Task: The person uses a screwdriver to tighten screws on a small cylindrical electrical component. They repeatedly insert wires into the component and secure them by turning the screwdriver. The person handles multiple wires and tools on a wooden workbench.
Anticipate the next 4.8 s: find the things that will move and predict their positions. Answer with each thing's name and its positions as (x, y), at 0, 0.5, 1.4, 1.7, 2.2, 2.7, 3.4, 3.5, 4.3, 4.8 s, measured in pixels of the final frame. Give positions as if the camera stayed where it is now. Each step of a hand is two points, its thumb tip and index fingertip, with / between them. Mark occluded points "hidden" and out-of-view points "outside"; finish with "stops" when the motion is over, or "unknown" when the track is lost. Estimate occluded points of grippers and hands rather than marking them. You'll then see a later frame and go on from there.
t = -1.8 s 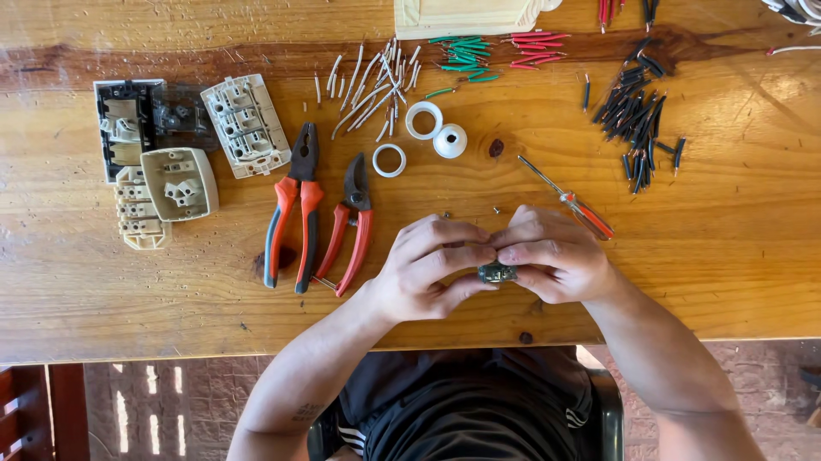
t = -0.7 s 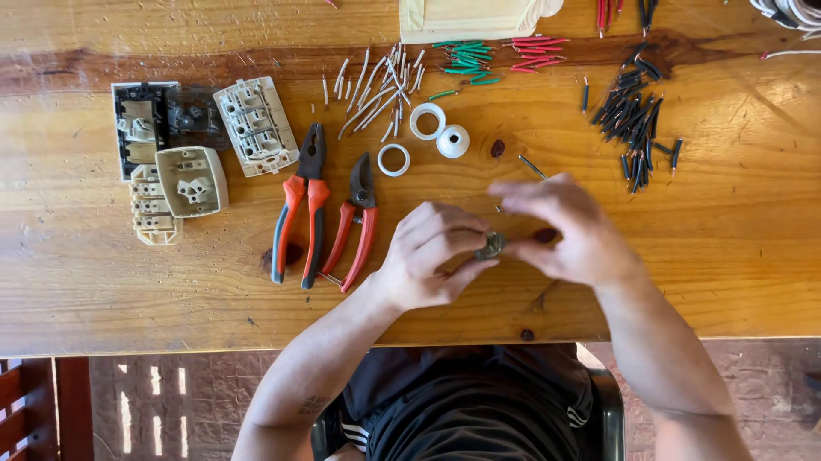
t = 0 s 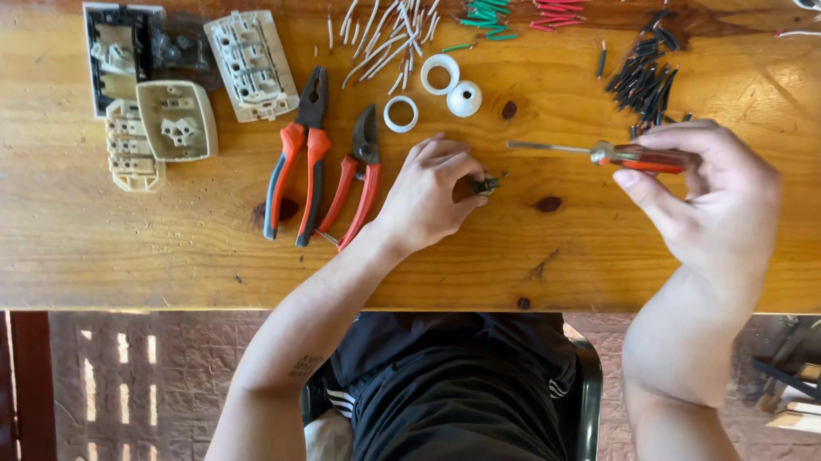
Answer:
red-handled screwdriver: (600, 154) (545, 198) (503, 215) (500, 207) (510, 206) (520, 206) (596, 142) stops
tiny metal screw: hidden hidden hidden hidden hidden hidden hidden hidden (493, 164) (504, 177)
left hand: (484, 204)/(475, 178) (482, 207)/(475, 176) (479, 204)/(465, 190) (480, 202)/(466, 190) (481, 202)/(469, 189) (478, 203)/(470, 188) (448, 188)/(451, 183) (450, 187)/(452, 185) (484, 165)/(493, 163) (491, 174)/(501, 171)
right hand: (620, 169)/(648, 140) (561, 211)/(566, 182) (490, 233)/(499, 204) (479, 224)/(489, 191) (499, 223)/(504, 195) (505, 225)/(511, 200) (612, 163)/(576, 162) (582, 167)/(563, 162) (498, 181)/(501, 162) (502, 174)/(502, 171)

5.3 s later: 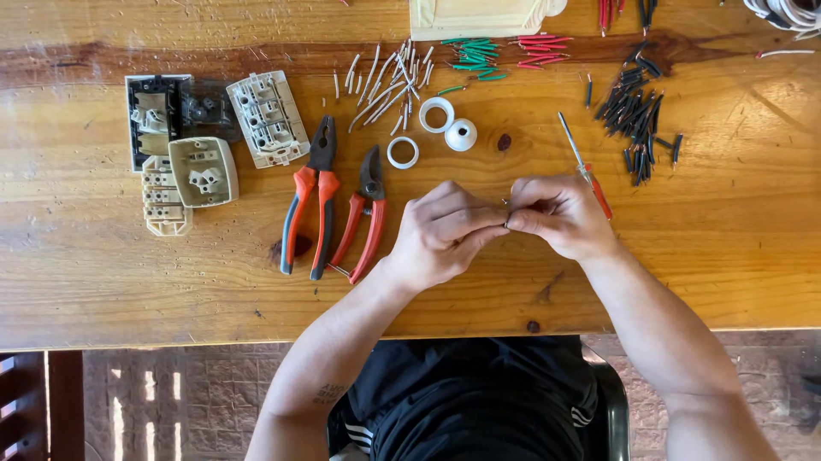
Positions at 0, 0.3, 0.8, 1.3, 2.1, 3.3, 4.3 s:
small dark cylindrical lamp socket core: (493, 217) (493, 216) (493, 215) (491, 213) (488, 204) stops
left hand: (505, 225)/(508, 219) (507, 229)/(510, 223) (481, 213)/(482, 213) (480, 211)/(478, 219) (480, 206)/(476, 213) (483, 219)/(485, 192) (487, 219)/(485, 192)
right hand: (507, 220)/(505, 215) (508, 228)/(508, 221) (494, 233)/(496, 206) (492, 220)/(487, 208) (492, 215)/(492, 210) (494, 210)/(494, 210) (492, 210)/(498, 214)

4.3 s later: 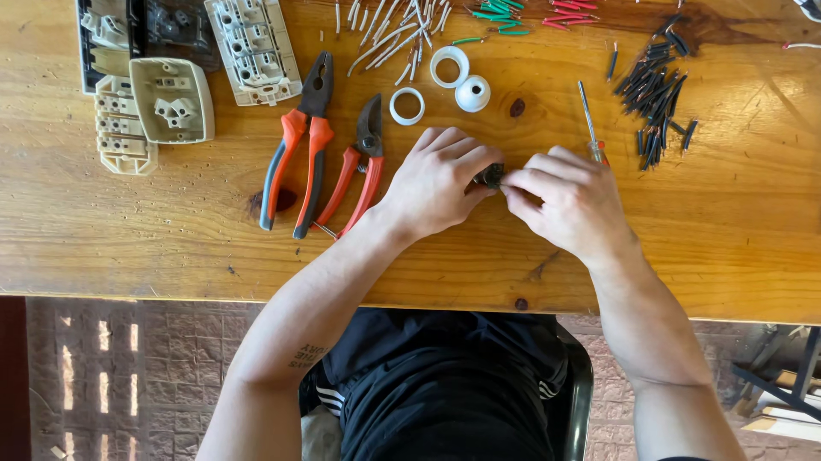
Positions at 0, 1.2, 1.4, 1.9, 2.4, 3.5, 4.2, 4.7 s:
right hand: (502, 181)/(507, 186) (508, 184)/(505, 187) (506, 185)/(505, 190) (508, 183)/(504, 184) (521, 184)/(520, 178) (503, 174)/(508, 174) (506, 166)/(506, 169) (500, 172)/(505, 176)

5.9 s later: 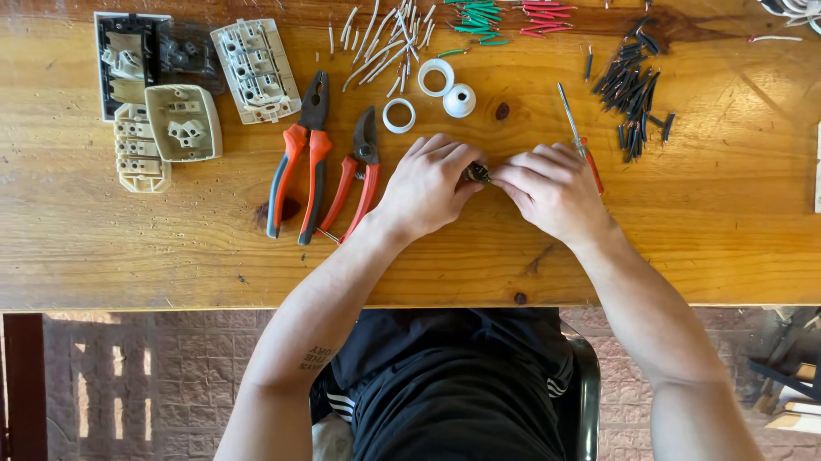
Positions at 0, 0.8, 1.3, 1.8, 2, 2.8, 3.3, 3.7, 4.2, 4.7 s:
red-handled screwdriver: (580, 142) (584, 163) (553, 193) stops
right hand: (495, 174)/(496, 177) (585, 176)/(602, 162) (562, 203)/(563, 188) (557, 202)/(561, 185) (555, 205)/(559, 186) (558, 198)/(556, 185) (551, 196)/(550, 190) (546, 209)/(555, 180) (547, 200)/(548, 183) (544, 207)/(555, 179)

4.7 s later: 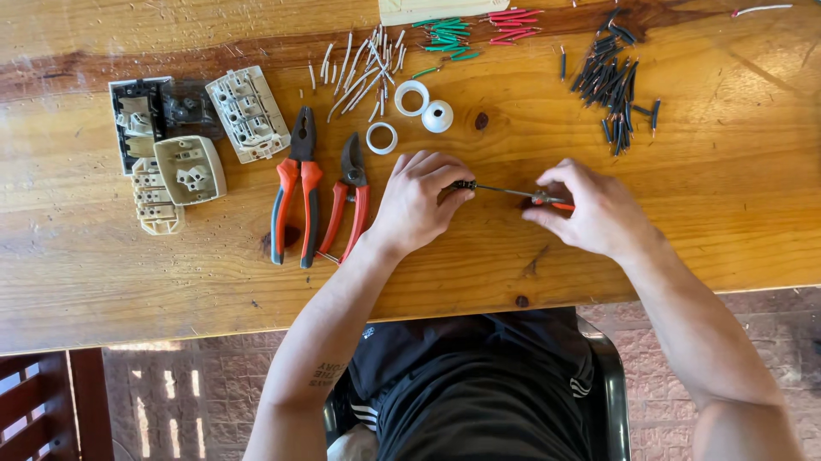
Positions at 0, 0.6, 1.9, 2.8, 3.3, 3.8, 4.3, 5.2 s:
red-handled screwdriver: (538, 197) (533, 194) (533, 202) (520, 204) (526, 193) (525, 196) (529, 199) (514, 194)
right hand: (530, 209)/(538, 180) (528, 200)/(530, 186) (522, 213)/(529, 193) (527, 203)/(527, 222) (522, 202)/(518, 181) (521, 199)/(521, 200) (518, 203)/(518, 197) (516, 200)/(519, 191)

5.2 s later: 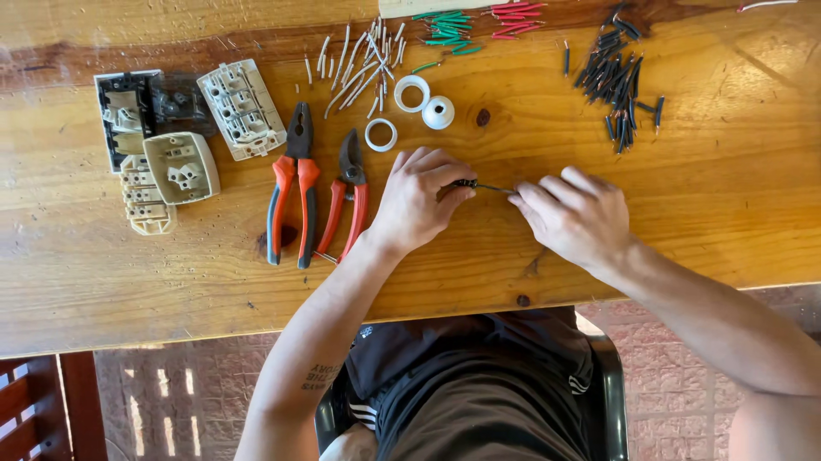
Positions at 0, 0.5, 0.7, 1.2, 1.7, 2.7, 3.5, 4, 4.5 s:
red-handled screwdriver: (518, 193) (518, 196) (532, 198) (537, 197) (531, 197) (534, 204) (555, 162) (554, 102) (536, 171)
left hand: (472, 190)/(469, 180) (474, 190)/(471, 180) (471, 189)/(470, 179) (468, 191)/(469, 178) (471, 192)/(469, 180) (471, 190)/(470, 178) (472, 199)/(469, 164) stops
right hand: (521, 200)/(523, 190) (509, 191)/(526, 232) (512, 210)/(521, 207) (540, 210)/(536, 183) (535, 198)/(532, 192) (530, 188)/(531, 224) (559, 184)/(579, 132) (557, 124)/(602, 95) (556, 180)/(554, 157)

